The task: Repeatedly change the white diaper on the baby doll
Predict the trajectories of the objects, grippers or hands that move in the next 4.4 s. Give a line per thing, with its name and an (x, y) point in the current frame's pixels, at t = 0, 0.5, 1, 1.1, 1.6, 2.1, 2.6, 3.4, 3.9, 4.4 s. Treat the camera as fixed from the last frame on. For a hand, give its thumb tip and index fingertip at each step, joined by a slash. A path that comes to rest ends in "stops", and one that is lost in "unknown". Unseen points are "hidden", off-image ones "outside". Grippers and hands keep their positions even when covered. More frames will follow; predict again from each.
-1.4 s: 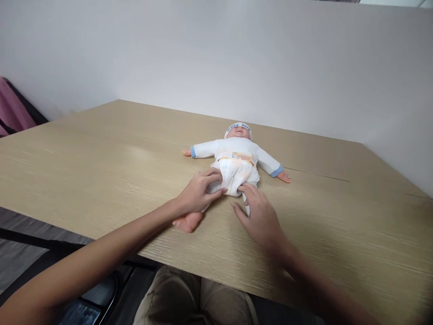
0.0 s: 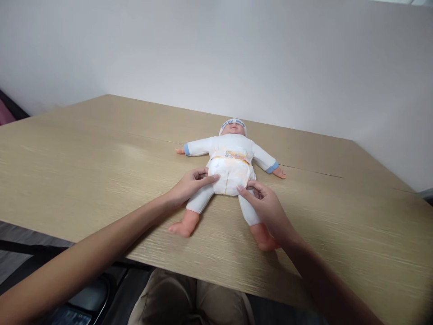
baby doll in white outfit: (231, 161) (231, 161) (231, 161) (231, 161) (231, 164) (232, 166) (269, 240) outside outside outside
white diaper: (229, 174) (229, 175) (229, 175) (229, 175) (232, 175) (232, 175) (232, 175) (232, 175) outside outside
left hand: (220, 176)/(218, 179) (221, 178)/(220, 180) (221, 178)/(219, 180) (217, 179)/(216, 178) (203, 155)/(200, 144) (210, 150)/(204, 144) (209, 208)/(190, 195) outside outside outside
right hand: (236, 186)/(240, 191) (238, 185)/(241, 191) (239, 192)/(239, 189) (242, 200)/(240, 187) (258, 169)/(264, 155) (255, 158)/(256, 150) (273, 195)/(270, 173) outside outside outside

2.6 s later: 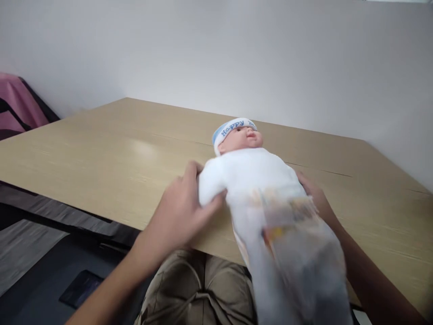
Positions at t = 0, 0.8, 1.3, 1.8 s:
baby doll in white outfit: (274, 221) outside outside outside
white diaper: (288, 244) (288, 244) outside outside
left hand: (223, 192)/(206, 181) outside outside outside
right hand: (278, 186)/(277, 167) (236, 320)/(228, 303) outside outside/(252, 309)

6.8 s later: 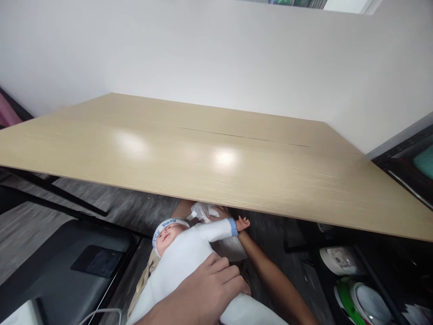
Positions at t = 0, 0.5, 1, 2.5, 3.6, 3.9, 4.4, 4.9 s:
baby doll in white outfit: (198, 275) (196, 274) (197, 276) (235, 305) (230, 181) (230, 161) (229, 135) (229, 136)
left hand: (245, 324)/(243, 294) (240, 313)/(244, 293) (244, 309)/(247, 297) unknown

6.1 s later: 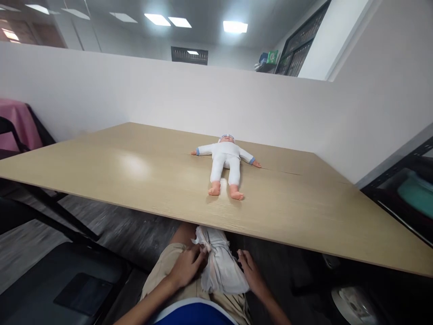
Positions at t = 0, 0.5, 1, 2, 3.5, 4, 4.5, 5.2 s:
baby doll in white outfit: (226, 156) (226, 156) (226, 156) (226, 156) (220, 143) (218, 140) (215, 141) (223, 149)
white diaper: (220, 262) (223, 284) (228, 257) (216, 259) (219, 200) (217, 184) (215, 169) (217, 164)
left hand: (209, 246)/(205, 258) (222, 257)/(224, 266) (214, 284)/(215, 253) (214, 262)/(211, 244) (239, 155)/(242, 148) (237, 139)/(240, 135) (236, 144)/(241, 138) (221, 168)/(227, 160)
right hand: (239, 249)/(235, 255) (232, 261)/(231, 262) unknown

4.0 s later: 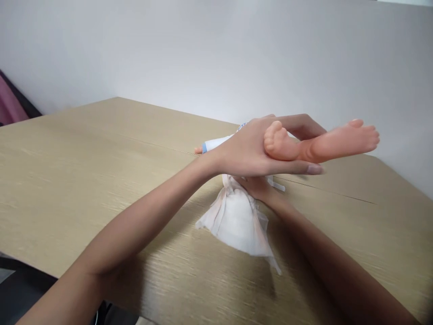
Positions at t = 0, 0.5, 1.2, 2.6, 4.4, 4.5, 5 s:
baby doll in white outfit: (256, 155) (248, 155) (260, 170) (252, 169) (251, 185) stops
white diaper: (240, 237) (238, 205) (254, 226) (254, 226) (261, 198) (261, 198) (258, 204)
left hand: (323, 165)/(328, 149) (317, 179)/(326, 159) (258, 226)/(272, 204) (204, 206)/(221, 210) (239, 161)/(230, 171) (239, 169)/(230, 169) (277, 174)/(272, 172)

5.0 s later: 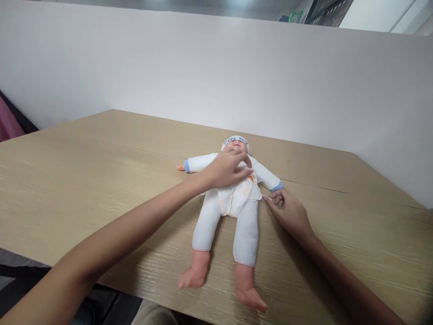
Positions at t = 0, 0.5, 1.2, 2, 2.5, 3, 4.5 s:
white diaper: (235, 193) (236, 194) (233, 192) (224, 188) (220, 185) (230, 188) (229, 193)
left hand: (252, 169)/(249, 167) (263, 197)/(257, 178) (259, 194)/(254, 180) (191, 182)/(192, 181) (196, 182)/(186, 188) unknown
right hand: (264, 195)/(272, 198) (271, 193)/(276, 204) (248, 178)/(251, 180) (242, 180)/(239, 168) (213, 179)/(214, 181) (216, 171)/(217, 154) (238, 227)/(241, 231)

